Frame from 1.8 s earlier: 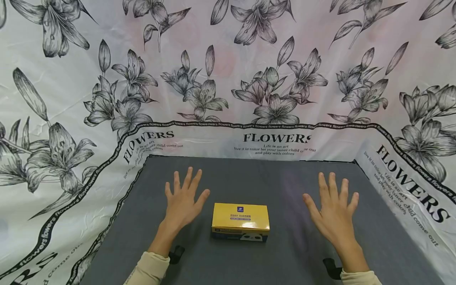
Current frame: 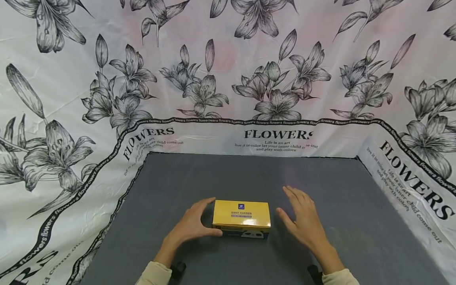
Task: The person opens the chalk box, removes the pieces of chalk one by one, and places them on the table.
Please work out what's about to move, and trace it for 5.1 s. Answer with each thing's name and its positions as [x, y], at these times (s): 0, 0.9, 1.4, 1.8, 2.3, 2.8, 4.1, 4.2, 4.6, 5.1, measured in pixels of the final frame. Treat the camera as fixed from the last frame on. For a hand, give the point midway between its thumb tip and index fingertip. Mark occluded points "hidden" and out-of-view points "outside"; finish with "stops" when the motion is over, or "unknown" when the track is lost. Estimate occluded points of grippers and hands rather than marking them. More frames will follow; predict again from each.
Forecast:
right hand: [283, 198] [263, 209] [257, 214] [255, 216] [253, 216] [246, 216] stops

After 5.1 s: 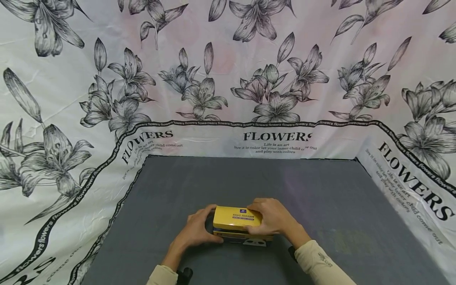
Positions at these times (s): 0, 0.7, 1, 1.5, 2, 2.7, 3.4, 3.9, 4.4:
right hand: [249, 219] [248, 216] [247, 216] [250, 214] [255, 208] [261, 196] [267, 196] [264, 202] [271, 204]

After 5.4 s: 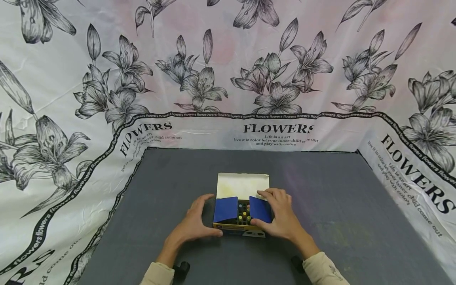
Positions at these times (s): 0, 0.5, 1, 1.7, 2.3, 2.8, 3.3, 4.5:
left hand: [222, 211] [235, 207] [236, 208] [225, 201] [216, 202] [216, 209] [217, 210] [220, 211]
right hand: [257, 205] [254, 207] [254, 207] [266, 202] [279, 200] [281, 209] [280, 211] [274, 213]

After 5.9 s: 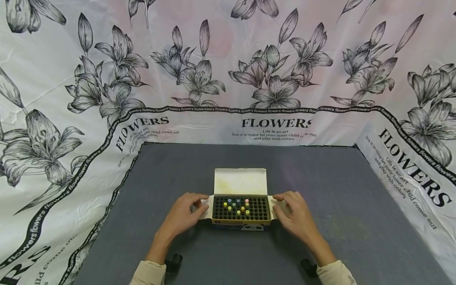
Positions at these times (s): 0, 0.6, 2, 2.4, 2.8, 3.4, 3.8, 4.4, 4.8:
left hand: [213, 202] [216, 202] [224, 205] [221, 204] [219, 203] [213, 196] stops
right hand: [276, 202] [274, 202] [263, 206] [262, 206] [259, 207] [256, 205] [256, 205] [255, 205] [249, 207]

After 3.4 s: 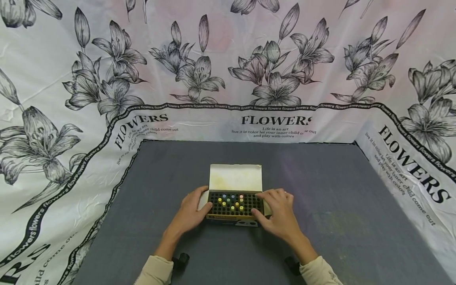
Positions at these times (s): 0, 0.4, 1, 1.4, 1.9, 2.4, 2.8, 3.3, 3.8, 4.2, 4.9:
yellow chalk stick: [242, 208] [242, 208] [242, 208] [242, 208] [242, 208] [241, 208] [241, 208] [241, 207] [242, 205] [246, 203] [262, 199]
right hand: [256, 202] [256, 203] [255, 203] [249, 205] [245, 207] [245, 208] [244, 208] [243, 208] [246, 205] [251, 198] [266, 191]

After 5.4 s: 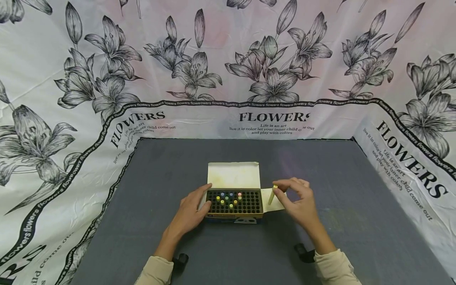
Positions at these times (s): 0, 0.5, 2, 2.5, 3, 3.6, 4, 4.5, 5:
yellow chalk stick: [272, 196] [293, 197] [297, 219] [297, 219] [296, 219] [296, 219] [296, 218] [296, 218] hidden
right hand: [277, 188] [298, 187] [295, 204] [296, 206] [295, 207] [295, 207] [297, 198] [292, 185] [270, 192]

